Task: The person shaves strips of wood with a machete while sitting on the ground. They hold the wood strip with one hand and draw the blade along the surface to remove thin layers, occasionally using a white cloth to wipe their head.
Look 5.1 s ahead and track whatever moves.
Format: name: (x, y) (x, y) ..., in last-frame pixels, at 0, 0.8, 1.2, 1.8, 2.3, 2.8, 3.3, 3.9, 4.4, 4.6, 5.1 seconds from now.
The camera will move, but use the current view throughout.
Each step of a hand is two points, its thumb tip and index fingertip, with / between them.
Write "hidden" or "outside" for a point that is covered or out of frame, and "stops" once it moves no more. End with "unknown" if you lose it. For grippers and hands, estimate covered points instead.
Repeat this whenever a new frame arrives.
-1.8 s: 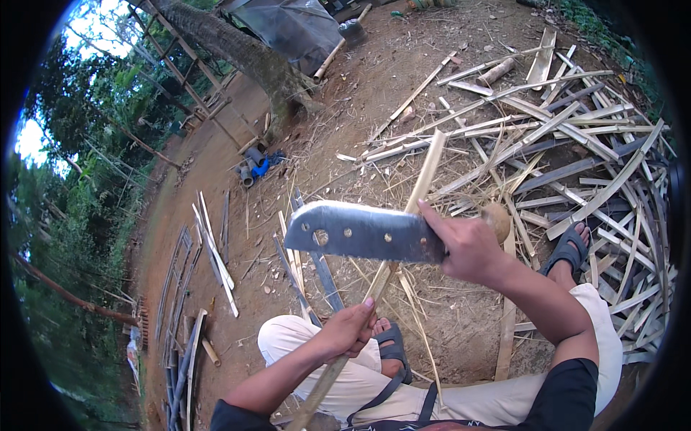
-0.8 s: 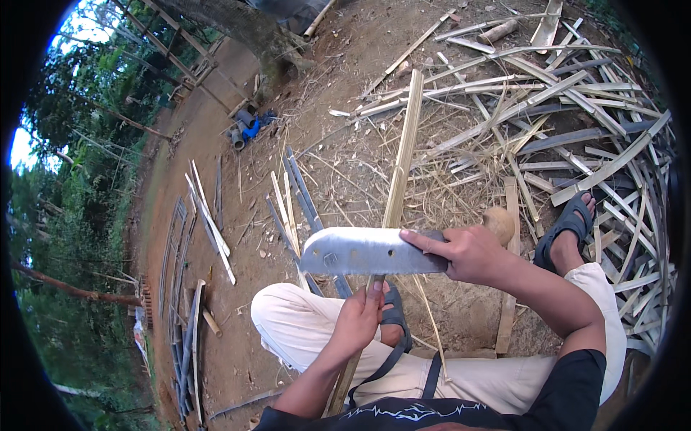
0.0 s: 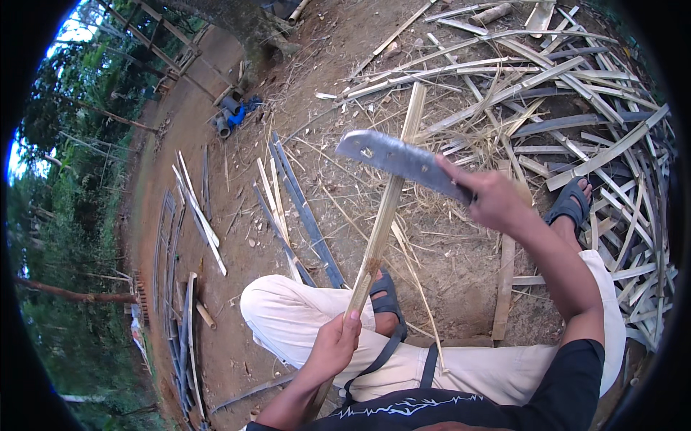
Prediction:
machete with holes in the blade: (421, 168) (446, 154) (433, 167) (401, 247) (426, 193) (458, 169) (398, 245) (400, 248) (430, 192) (450, 168) (458, 165)
narrow bamboo strip with dark skin: (374, 259) (372, 282) (370, 264) (370, 276) (372, 281) (373, 303) (357, 278) (373, 290) (374, 295) (374, 297) (365, 293)
left hand: (355, 310)/(358, 334) (350, 336)/(353, 360) (351, 316)/(367, 337) (350, 311)/(362, 337) (346, 329)/(357, 352) (348, 349)/(355, 370) (368, 308)/(368, 322) (361, 316)/(373, 332) (354, 337)/(362, 352) (351, 340)/(359, 354) (347, 324)/(369, 343)
right hand: (457, 206)/(428, 174) (481, 188)/(457, 154) (461, 205)/(447, 164) (449, 241)/(417, 217) (461, 217)/(435, 190) (484, 202)/(465, 171) (437, 257)/(409, 229) (445, 249)/(416, 220) (476, 211)/(447, 179) (482, 203)/(456, 171) (483, 199)/(467, 165)

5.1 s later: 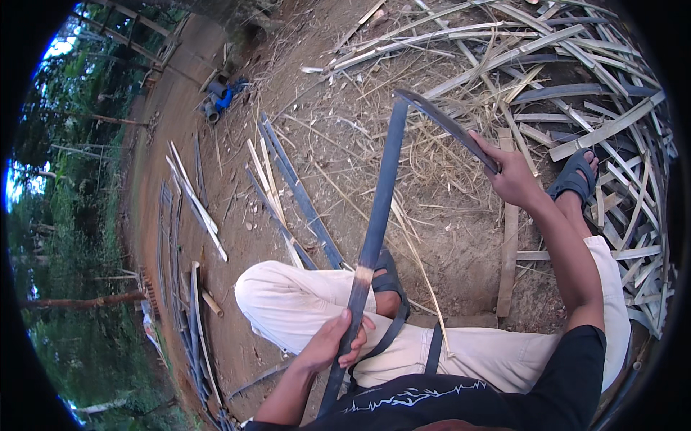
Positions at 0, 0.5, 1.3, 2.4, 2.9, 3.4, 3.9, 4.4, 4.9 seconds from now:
machete with holes in the blade: (459, 134) (380, 257) (420, 189) (488, 128) (443, 182) (495, 222) (545, 269) (522, 213) (488, 156)
narrow bamboo strip with dark skin: (365, 272) (375, 223) (373, 259) (298, 262) (191, 204) (260, 203) stops
left hand: (346, 308)/(369, 327) (349, 266)/(370, 286) (344, 299)/(359, 325) (265, 309)/(285, 324) (162, 257)/(185, 252) (213, 209)/(218, 209) (314, 238)/(329, 244) (631, 264)/(602, 214) (604, 310)/(619, 256)
right hand: (487, 171)/(469, 134) (429, 257)/(395, 233) (467, 205)/(436, 174) (496, 158)/(494, 154) (445, 200)/(449, 202) (467, 223)/(461, 228) (514, 207)/(513, 205) (518, 165)/(525, 160) (448, 184)/(454, 178)

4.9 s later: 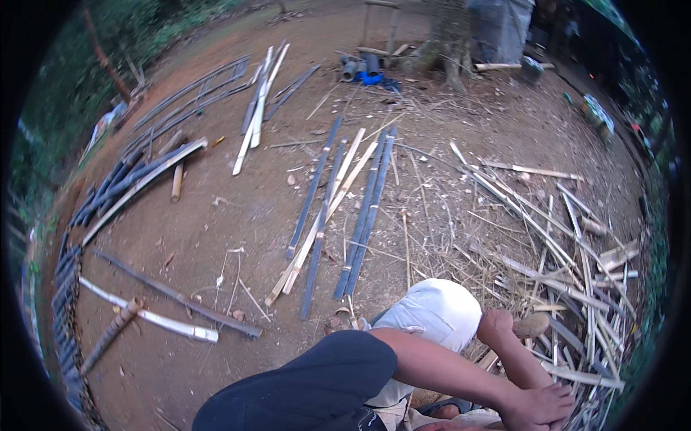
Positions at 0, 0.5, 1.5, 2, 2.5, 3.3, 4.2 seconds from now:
machete with holes in the blade: (518, 330) (521, 348) (476, 396) (478, 391) (479, 391) hidden (586, 426)
wide bamboo strip with dark skin: (575, 337) (575, 337) (580, 344) (582, 346) (581, 365) (567, 378) (561, 377)
left hand: (549, 430)/(563, 412) (529, 371)/(532, 359) (541, 319)/(549, 307) (539, 320)/(539, 317) (540, 361)/(537, 361) (503, 370)/(502, 369) (494, 370)/(494, 362)
right hand: (485, 324)/(487, 323) (498, 342)/(502, 334) (465, 415)/(480, 407) (465, 411)/(483, 403) (466, 409)/(483, 403) unknown

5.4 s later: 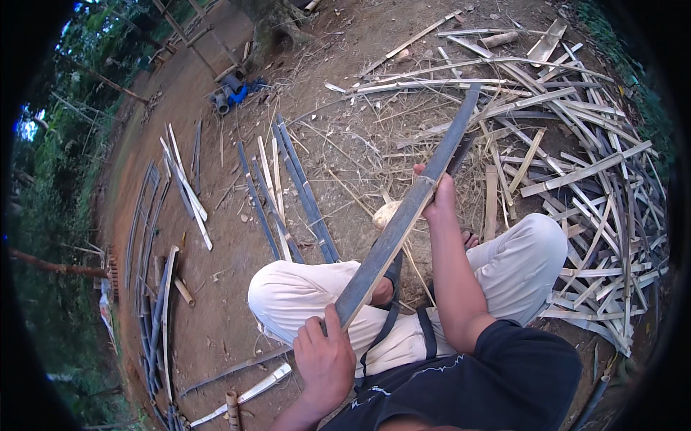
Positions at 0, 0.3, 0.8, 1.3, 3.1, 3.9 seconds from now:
machete with holes in the blade: (453, 164) (445, 151) (435, 201) (455, 139) (469, 123) (520, 39)
wide bamboo strip with dark skin: (408, 210) (408, 200) (379, 197) (381, 141) (445, 143) (494, 91)
left hand: (342, 332)/(331, 305) (380, 316)/(362, 293) (355, 314)/(354, 269) (386, 195)/(356, 148) (453, 198)/(441, 155) (502, 137)/(477, 75)
right hand: (434, 165)/(426, 163) (431, 160)/(423, 161) (423, 229)/(425, 218) (445, 171)/(434, 163) (467, 259)/(475, 200) (541, 141)/(524, 192)

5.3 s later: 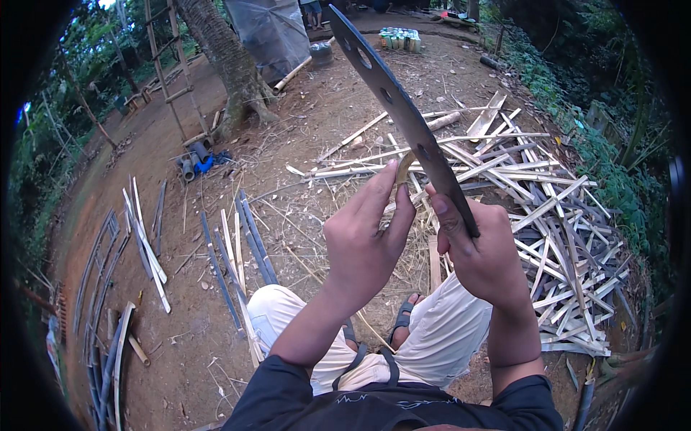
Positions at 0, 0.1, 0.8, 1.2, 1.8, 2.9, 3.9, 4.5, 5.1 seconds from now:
machete with holes in the blade: (421, 145) (423, 143) (420, 144) (423, 149) (428, 171) (366, 174) (312, 205) (303, 234) (367, 205)
wide bamboo strip with dark skin: (405, 169) (407, 168) (405, 171) (406, 177) (388, 187) (356, 186) (319, 194) (308, 198) (300, 207)
left hand: (402, 193)/(398, 158) (404, 194)/(398, 161) (402, 197)/(395, 172) (401, 201)/(396, 179) (451, 58)/(403, 67) (338, 84)/(339, 75) (236, 212)/(262, 227) (218, 221)/(234, 248) (222, 237)/(236, 252)
right hand: (434, 201)/(426, 202) (434, 201)/(426, 203) (437, 199)/(441, 221) (440, 201)/(447, 228) (437, 202)/(452, 230) (378, 189)/(391, 205) (343, 233)/(349, 225) (354, 240)/(352, 235) (383, 221)/(386, 218)

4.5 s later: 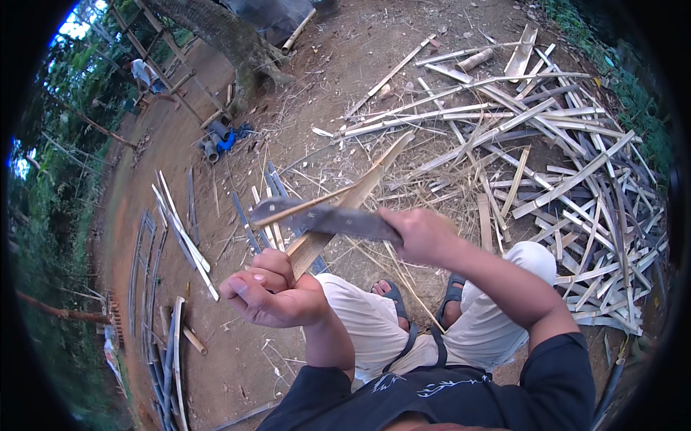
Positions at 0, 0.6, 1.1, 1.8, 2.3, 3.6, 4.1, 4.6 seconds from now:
machete with holes in the blade: (343, 222) (413, 168) (415, 167) (361, 206) (379, 208) (388, 212) (406, 208) (420, 209)
wide bamboo strip with dark skin: (340, 210) (332, 221) (285, 241) (227, 219) (278, 221) (284, 234) (285, 239) (284, 242)
left hand: (230, 271)/(258, 291) (244, 271)/(264, 283) (183, 234)/(224, 247) (51, 127)/(70, 156) (64, 219)/(74, 234) (63, 251)/(75, 274) (66, 264)/(80, 284) (69, 275)/(85, 299)
right hand: (403, 224)/(400, 216) (433, 187)/(436, 182) (420, 186)/(426, 161) (401, 245)/(400, 229) (399, 234)/(402, 229) (405, 236)/(402, 229) (420, 232)/(419, 231) (431, 235)/(433, 234)

